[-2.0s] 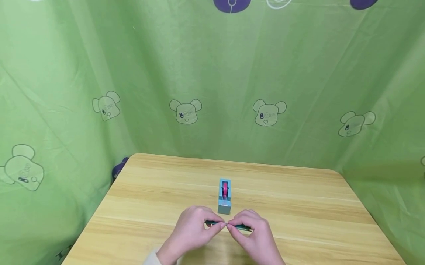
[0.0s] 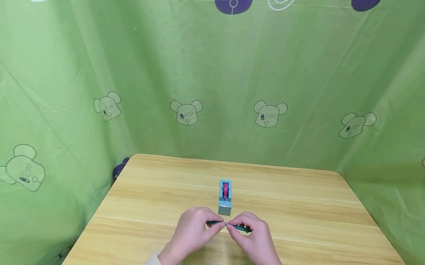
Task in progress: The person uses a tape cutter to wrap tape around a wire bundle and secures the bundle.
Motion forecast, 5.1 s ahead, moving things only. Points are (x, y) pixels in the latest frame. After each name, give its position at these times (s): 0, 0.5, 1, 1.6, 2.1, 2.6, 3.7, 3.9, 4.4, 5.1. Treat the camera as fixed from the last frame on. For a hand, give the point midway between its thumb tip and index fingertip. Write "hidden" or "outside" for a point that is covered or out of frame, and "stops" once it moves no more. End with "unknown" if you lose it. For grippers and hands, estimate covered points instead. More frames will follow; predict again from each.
left hand: (235, 221) (236, 220) (236, 221) (235, 221) (233, 221) (231, 221) (226, 222) (226, 222) (224, 221) (221, 226)
right hand: (237, 224) (238, 222) (239, 222) (238, 222) (238, 224) (238, 224) (247, 224) (248, 224) (250, 222) (251, 228)

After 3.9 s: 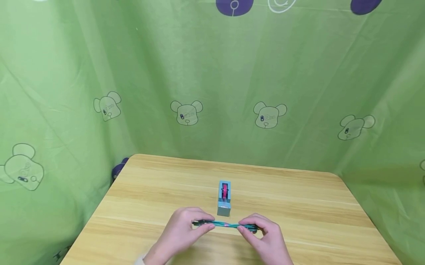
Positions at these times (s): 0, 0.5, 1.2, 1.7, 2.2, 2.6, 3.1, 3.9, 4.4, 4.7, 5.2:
green wire bundle: (226, 225) (226, 224) (225, 230) (224, 237) (223, 246) (223, 252) (221, 258) outside outside outside hidden
left hand: (226, 222) (223, 222) (221, 226) (220, 234) (219, 242) (219, 249) (219, 254) (215, 263) stops
right hand: (248, 224) (250, 223) (250, 229) (250, 237) (248, 244) (247, 250) (245, 255) (243, 263) outside stops

